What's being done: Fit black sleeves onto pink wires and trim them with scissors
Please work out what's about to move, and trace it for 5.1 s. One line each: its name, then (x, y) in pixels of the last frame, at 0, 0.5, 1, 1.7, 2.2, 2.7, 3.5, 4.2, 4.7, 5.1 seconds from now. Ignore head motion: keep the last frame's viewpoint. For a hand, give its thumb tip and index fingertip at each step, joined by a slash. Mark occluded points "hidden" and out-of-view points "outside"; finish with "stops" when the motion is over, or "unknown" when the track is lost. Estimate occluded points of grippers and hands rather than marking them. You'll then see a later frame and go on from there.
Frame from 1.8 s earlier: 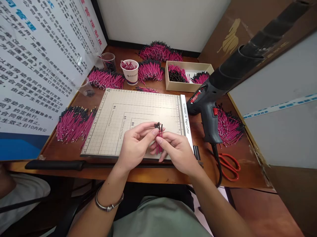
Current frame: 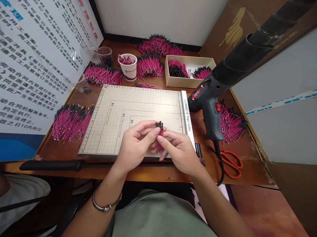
small bunch of pink wires with black sleeves: (160, 137) (161, 135) (161, 136) (161, 137) (161, 143) (161, 142) stops
left hand: (163, 128)/(160, 126) (164, 127)/(162, 126) (162, 127)/(161, 127) (162, 130)/(163, 126) (152, 123)/(156, 129) (160, 131)/(159, 127) stops
right hand: (154, 137)/(151, 146) (154, 137)/(150, 145) (154, 137)/(152, 148) (156, 138)/(154, 150) (155, 144)/(152, 153) (155, 144)/(151, 157) stops

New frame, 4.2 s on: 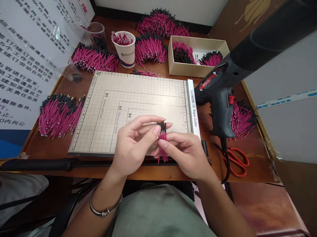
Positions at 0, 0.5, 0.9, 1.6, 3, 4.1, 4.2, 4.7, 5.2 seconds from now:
small bunch of pink wires with black sleeves: (162, 141) (163, 141) (162, 141) (162, 142) (160, 144) (160, 140) (157, 138) (154, 137) (158, 138)
left hand: (161, 126)/(165, 122) (164, 126)/(166, 123) (163, 126)/(166, 123) (162, 126)/(165, 123) (163, 127)/(164, 126) (164, 124)/(164, 122) (160, 122)/(160, 119) (159, 120)/(157, 117) (161, 122)/(161, 120)
right hand: (155, 142)/(153, 156) (155, 143)/(152, 156) (155, 143)/(153, 157) (155, 143)/(152, 156) (153, 145)/(152, 158) (155, 142)/(152, 152) (164, 138)/(161, 143) unknown

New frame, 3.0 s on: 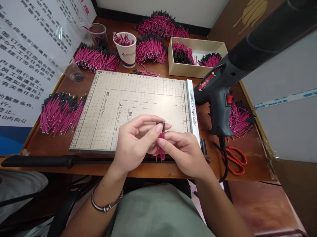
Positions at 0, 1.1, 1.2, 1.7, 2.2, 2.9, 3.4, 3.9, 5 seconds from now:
small bunch of pink wires with black sleeves: (161, 140) (161, 137) (158, 135) (155, 134) (159, 135) (158, 135) (158, 135) stops
left hand: (164, 124)/(165, 123) (165, 121)/(165, 119) (161, 119)/(161, 116) (160, 117)/(157, 114) (162, 119)/(161, 117) (164, 120)/(163, 118) (164, 120)/(163, 118) (165, 120)/(163, 119) (163, 121)/(160, 120)
right hand: (154, 142)/(153, 154) (156, 138)/(153, 148) (165, 135)/(162, 139) unknown

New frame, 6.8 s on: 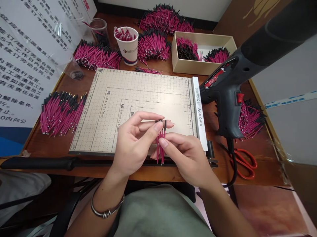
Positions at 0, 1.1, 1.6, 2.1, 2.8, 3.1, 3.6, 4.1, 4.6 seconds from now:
left hand: (164, 122)/(163, 121) (170, 124)/(165, 122) (168, 125)/(165, 125) (173, 126)/(166, 124) (169, 128)/(168, 120) (170, 127)/(170, 120) (167, 126)/(170, 121) (170, 125)/(169, 120) (170, 125)/(170, 120)

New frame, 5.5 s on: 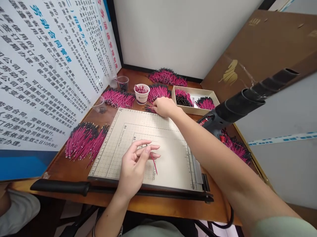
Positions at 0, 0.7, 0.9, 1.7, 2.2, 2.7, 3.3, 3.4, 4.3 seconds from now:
small bunch of pink wires with black sleeves: (151, 108) (153, 110) (157, 111) stops
single pink wire with black sleeve: (155, 163) (156, 164) (156, 164) (156, 163) (176, 180) (179, 197) (180, 203) (179, 204) (176, 208)
red-handled scissors: (240, 194) (240, 194) (240, 194) (240, 199) (242, 226) (208, 225) (208, 227) (207, 228) (207, 232)
left hand: (152, 144)/(149, 143) (156, 145)/(152, 148) (157, 149)/(155, 152) (162, 153)/(160, 151) (174, 177)/(182, 182) (174, 191)/(192, 199) (177, 197)/(190, 203) (178, 202)/(188, 204) (175, 204)/(180, 206)
right hand: (151, 108)/(154, 108) (154, 108)/(158, 108) (162, 121)/(163, 120) (244, 205)/(241, 201) (219, 209)/(237, 212) (191, 216)/(210, 221) (194, 218)/(207, 221) (194, 220)/(208, 226) (195, 224)/(208, 229)

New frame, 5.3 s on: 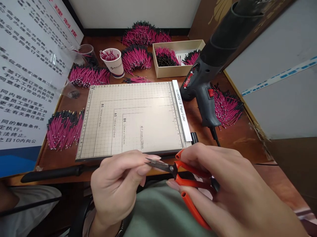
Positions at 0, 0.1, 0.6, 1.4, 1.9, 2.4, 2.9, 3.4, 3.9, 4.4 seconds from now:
single pink wire with black sleeve: (149, 163) (149, 163) (148, 165) (148, 164) (147, 168) (149, 170) (147, 169) (148, 171) (149, 173) (149, 159)
red-handled scissors: (185, 178) (185, 178) (186, 179) (185, 180) (185, 183) (189, 186) (187, 183) (188, 185) (189, 186) (189, 180)
left hand: (147, 160)/(154, 160) (148, 162)/(156, 160) (146, 163)/(156, 162) (144, 163)/(155, 159) (146, 168)/(153, 160) (148, 169)/(158, 163) (144, 169)/(156, 162) (144, 170)/(157, 165) (145, 174)/(158, 168) (144, 158)/(157, 158)
right hand: (186, 176)/(185, 179) (188, 176)/(188, 183) (189, 177)/(185, 182) (177, 178)/(182, 181) (182, 180)/(184, 186) (191, 183)/(188, 186) (185, 181)/(197, 197) (189, 181)/(189, 187) (190, 184)/(189, 188) (178, 179)/(199, 192)

